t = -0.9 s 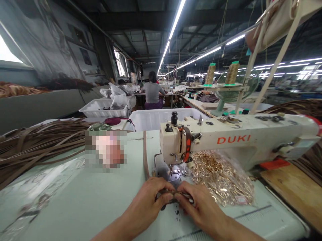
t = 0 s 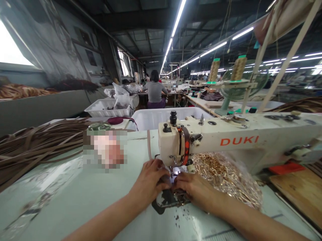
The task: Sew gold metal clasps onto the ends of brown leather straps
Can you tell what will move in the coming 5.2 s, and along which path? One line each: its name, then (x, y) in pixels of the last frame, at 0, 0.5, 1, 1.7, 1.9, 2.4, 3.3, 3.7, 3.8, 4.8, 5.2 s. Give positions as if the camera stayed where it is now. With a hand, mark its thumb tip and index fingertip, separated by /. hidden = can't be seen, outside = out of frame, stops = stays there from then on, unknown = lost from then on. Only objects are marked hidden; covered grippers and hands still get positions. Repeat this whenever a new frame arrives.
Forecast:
brown leather strap with gold clasps: (150, 158) (173, 183) (173, 179) (173, 176) (173, 175) (173, 176) (172, 171) (171, 170) (171, 170) (140, 168) (144, 163)
left hand: (167, 182)/(170, 178) (168, 186)/(174, 183) (169, 181)/(174, 179) (167, 179)/(173, 175) (169, 180)/(173, 178) (167, 179)/(176, 179) (167, 173)/(172, 173) (169, 173)/(171, 177) (168, 174)/(170, 176) (161, 178)/(167, 173) (170, 174)/(173, 174)
right hand: (181, 191)/(173, 193) (180, 188)/(174, 186) (183, 187)/(178, 186) (183, 184)/(176, 181) (184, 183)/(175, 177) (190, 180)/(189, 185) (180, 178)/(177, 173) (175, 195)/(180, 187) (176, 191)/(177, 186) (191, 175)/(180, 171) (183, 170)/(187, 173)

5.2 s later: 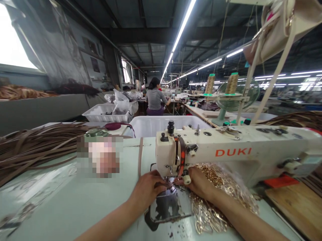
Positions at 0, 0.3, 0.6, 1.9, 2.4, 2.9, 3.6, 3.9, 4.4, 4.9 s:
brown leather strap with gold clasps: (139, 173) (140, 172) (140, 174) (133, 199) (169, 217) (168, 213) (166, 209) (170, 218) (171, 212) hidden
left hand: (165, 185)/(168, 185) (165, 185)/(170, 185) (165, 183)/(170, 185) (160, 205)/(169, 202) (164, 213)/(167, 189) unknown
right hand: (179, 181)/(183, 184) (178, 181)/(184, 185) (177, 181)/(183, 185) (176, 188)/(177, 178) (176, 184)/(175, 179) (179, 193)/(179, 185) (179, 239)/(163, 233) (187, 214)/(173, 209) (177, 183)/(176, 180) (179, 190)/(180, 196)

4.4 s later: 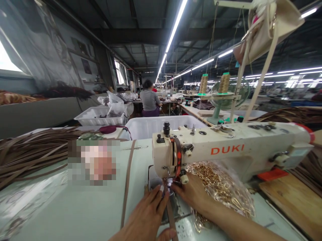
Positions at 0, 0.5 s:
right hand: (175, 184)/(175, 181) (178, 191)/(179, 196)

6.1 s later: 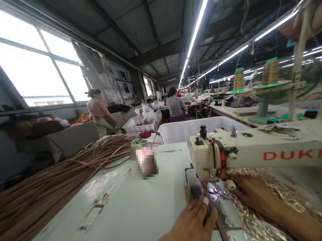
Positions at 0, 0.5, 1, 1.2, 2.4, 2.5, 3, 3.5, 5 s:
brown leather strap with gold clasps: (216, 216) (219, 226) (222, 228) (223, 229) (221, 230) (223, 231) (221, 228) (219, 224) (219, 225)
left hand: (219, 233)/(218, 211) outside/(217, 212) outside/(218, 210) outside/(217, 210) outside/(215, 208) outside/(215, 207) outside/(217, 208) (198, 219)/(219, 204) outside/(218, 213)
right hand: (232, 184)/(226, 181) (231, 182)/(234, 183) (236, 181)/(237, 183) (234, 182)/(238, 185) (235, 181)/(236, 184) (234, 180)/(237, 184) (234, 180)/(237, 183) (239, 177)/(239, 180) (238, 181)/(237, 183)

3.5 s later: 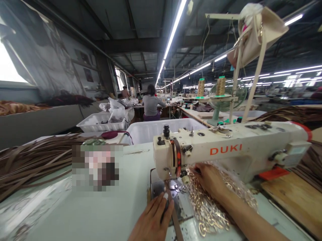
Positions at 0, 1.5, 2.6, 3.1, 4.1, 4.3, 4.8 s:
brown leather strap with gold clasps: (175, 218) (174, 219) (169, 195) (167, 183) (150, 167) (145, 171) (137, 187)
left hand: (156, 219)/(177, 199) outside/(175, 208) (171, 204)/(172, 193) (169, 191)/(173, 184) (162, 190)/(168, 185) (156, 198)/(166, 183) (158, 196)/(165, 186)
right hand: (195, 170)/(195, 173) (194, 174)/(193, 176) (194, 177)/(192, 178) (194, 179)/(192, 179) stops

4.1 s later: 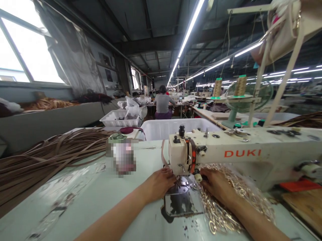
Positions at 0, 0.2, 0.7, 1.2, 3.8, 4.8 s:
brown leather strap with gold clasps: (164, 163) (159, 166) (152, 179) (160, 194) (186, 209) (186, 210)
left hand: (174, 185)/(179, 181) (168, 192)/(178, 180) (170, 190)/(177, 182) (171, 190)/(178, 190) (183, 239)/(190, 224) outside/(191, 225)
right hand: (205, 181)/(201, 181) (204, 181)/(202, 181) (204, 180)/(202, 181) (204, 182)/(201, 181) (200, 184)/(201, 187) (201, 186)/(202, 189)

